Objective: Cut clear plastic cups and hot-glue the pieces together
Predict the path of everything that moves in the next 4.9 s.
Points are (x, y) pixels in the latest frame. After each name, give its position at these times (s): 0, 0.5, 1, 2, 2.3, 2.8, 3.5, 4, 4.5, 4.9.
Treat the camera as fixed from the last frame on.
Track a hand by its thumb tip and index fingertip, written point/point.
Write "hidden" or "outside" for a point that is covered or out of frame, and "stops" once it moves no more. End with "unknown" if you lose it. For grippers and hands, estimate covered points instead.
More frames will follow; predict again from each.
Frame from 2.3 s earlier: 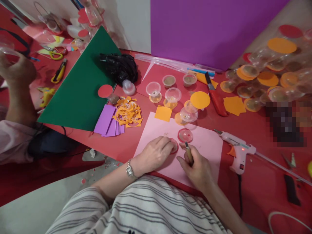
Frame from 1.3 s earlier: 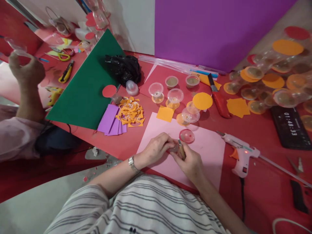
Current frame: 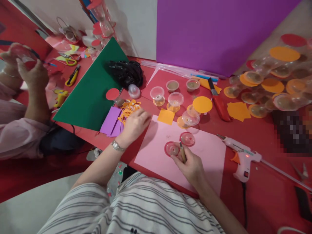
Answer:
wooden-handled craft knife: (183, 154) (187, 156) (187, 155) (188, 156) (186, 156) (185, 157) (185, 157) (187, 158) (192, 157) (202, 156)
small clear plastic cup: (174, 150) (175, 151) (176, 151) (177, 152) (175, 153) (174, 154) (174, 154) (176, 153) (181, 152) (188, 149)
red-rimmed clear plastic lid: (171, 150) (172, 150) (173, 150) (174, 152) (172, 153) (172, 154) (171, 154) (173, 153) (180, 151) (186, 149)
left hand: (150, 119)/(150, 121) (138, 116)/(141, 117) (152, 128)/(155, 128) (158, 137)/(157, 138) (139, 131)/(140, 129) (137, 122)/(138, 123) (127, 121)/(131, 111) (137, 124)/(139, 117) (183, 151)/(184, 144) (192, 158)/(196, 140)
right hand: (173, 154)/(174, 147) (174, 154)/(177, 146) (174, 154)/(179, 148) (172, 154)/(180, 155) (172, 155)/(179, 155) (171, 157)/(178, 153) (171, 158)/(178, 153) (173, 156)/(179, 151) (177, 155)/(181, 147) (183, 151)/(188, 145)

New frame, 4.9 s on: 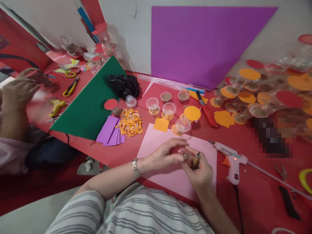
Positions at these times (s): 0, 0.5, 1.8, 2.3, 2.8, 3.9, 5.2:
wooden-handled craft knife: (196, 161) (195, 164) (188, 177) (189, 177) (188, 176) (197, 174) hidden
small clear plastic cup: (183, 155) (179, 160) (175, 160) (175, 160) (176, 160) (170, 152) (184, 151)
red-rimmed clear plastic lid: (181, 154) (177, 160) (175, 162) (175, 162) (175, 161) (177, 153) (190, 151)
red paper disc: hidden hidden hidden hidden hidden (178, 154) (191, 151)
left hand: (187, 161)/(189, 146) (184, 173)/(185, 156) (177, 167)/(178, 158) (177, 167)/(178, 158) (177, 168)/(178, 158) (179, 160)/(176, 146) (190, 157)/(191, 146)
right hand: (179, 157)/(183, 151) (194, 166)/(185, 162) (183, 170)/(179, 169) (183, 170)/(179, 171) (183, 169)/(179, 169) (193, 168)/(191, 164) (195, 149)/(191, 159)

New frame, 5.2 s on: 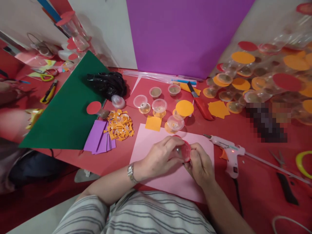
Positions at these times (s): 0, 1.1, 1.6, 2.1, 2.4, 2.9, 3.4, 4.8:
small clear plastic cup: (179, 151) (173, 147) (175, 153) (173, 153) (172, 151) (173, 153) (174, 155) (176, 155)
red-rimmed clear plastic lid: (185, 151) (177, 146) (179, 152) (178, 154) (177, 152) (178, 153) (179, 154) (181, 154)
red paper disc: (186, 151) (178, 146) (180, 153) (179, 154) (178, 152) (178, 153) (180, 154) (182, 153)
left hand: (185, 159)/(185, 147) (174, 154)/(176, 144) (176, 157)/(178, 149) (177, 161)/(178, 149) (177, 159)/(176, 147) (177, 158)/(177, 148) (180, 160)/(178, 149) (179, 162)/(182, 150)
right hand: (190, 149)/(187, 159) (178, 152)/(179, 156) (180, 156)/(186, 162) unknown

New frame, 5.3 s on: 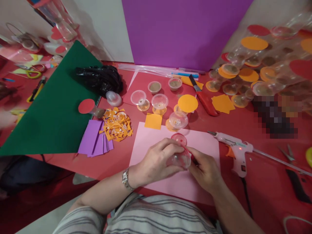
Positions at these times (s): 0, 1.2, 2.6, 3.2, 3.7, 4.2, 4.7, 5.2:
small clear plastic cup: (178, 159) (172, 151) (174, 151) (175, 154) (173, 149) (167, 118) (174, 116) (180, 118)
red-rimmed clear plastic lid: (186, 158) (188, 156) (190, 151) (194, 152) (206, 146) (202, 149) (204, 150) (206, 150)
red paper disc: (188, 156) (189, 157) (191, 152) (195, 152) (208, 146) (204, 149) (207, 150) (209, 150)
left hand: (189, 171)/(185, 153) (180, 167)/(174, 146) (186, 165)/(175, 145) (188, 169)/(176, 148) (181, 169)/(170, 145) (177, 132)/(169, 110) (176, 123)/(176, 107) (174, 121)/(186, 111)
right hand: (183, 157)/(177, 150) (185, 151)/(182, 153) (179, 153)/(185, 152) (184, 149)/(187, 158) (192, 144)/(200, 158) (191, 145)/(194, 157) (194, 146)/(195, 157) (195, 146)/(199, 159)

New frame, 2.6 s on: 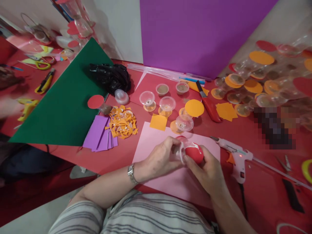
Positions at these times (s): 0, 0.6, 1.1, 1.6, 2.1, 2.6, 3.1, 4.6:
small clear plastic cup: (178, 152) (179, 155) (179, 150) (174, 120) (179, 118) (184, 121) (184, 124) (182, 124)
red-rimmed clear plastic lid: (193, 153) (197, 154) (209, 150) (205, 152) (207, 153) (209, 154) (209, 154) (184, 165)
red paper disc: (194, 154) (198, 155) (211, 150) (207, 153) (210, 153) (212, 154) (212, 154) (184, 165)
left hand: (189, 166)/(179, 146) (191, 170)/(180, 150) (187, 168)/(176, 146) (185, 133)/(177, 112) (182, 125)/(184, 109) (181, 123)/(193, 115) (176, 120)/(195, 119) (181, 158)/(182, 159)
right hand: (183, 154)/(188, 154) (188, 151)/(189, 160) (195, 147)/(202, 161) (195, 147)/(197, 159) (198, 149)/(198, 160) (200, 149)/(202, 161) (200, 149)/(199, 160) (188, 161)/(186, 163)

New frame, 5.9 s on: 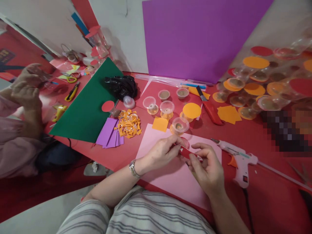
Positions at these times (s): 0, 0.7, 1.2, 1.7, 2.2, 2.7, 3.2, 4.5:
red paper disc: (188, 153) (189, 157) (190, 155) (188, 155) (182, 160) (172, 158) (174, 157) hidden
left hand: (179, 146)/(184, 149) (187, 154)/(185, 159) (192, 151)/(189, 154) (188, 156)/(186, 159) (181, 157)/(180, 162) (175, 147)/(172, 154) (174, 152)/(173, 159) (133, 138)/(132, 127)
right hand: (191, 154)/(194, 158) (189, 158)/(186, 160) (192, 159)/(188, 157) (184, 157)/(189, 156) (181, 161)/(185, 168) (174, 159)/(175, 166) (172, 159)/(178, 166) (140, 140)/(141, 144)

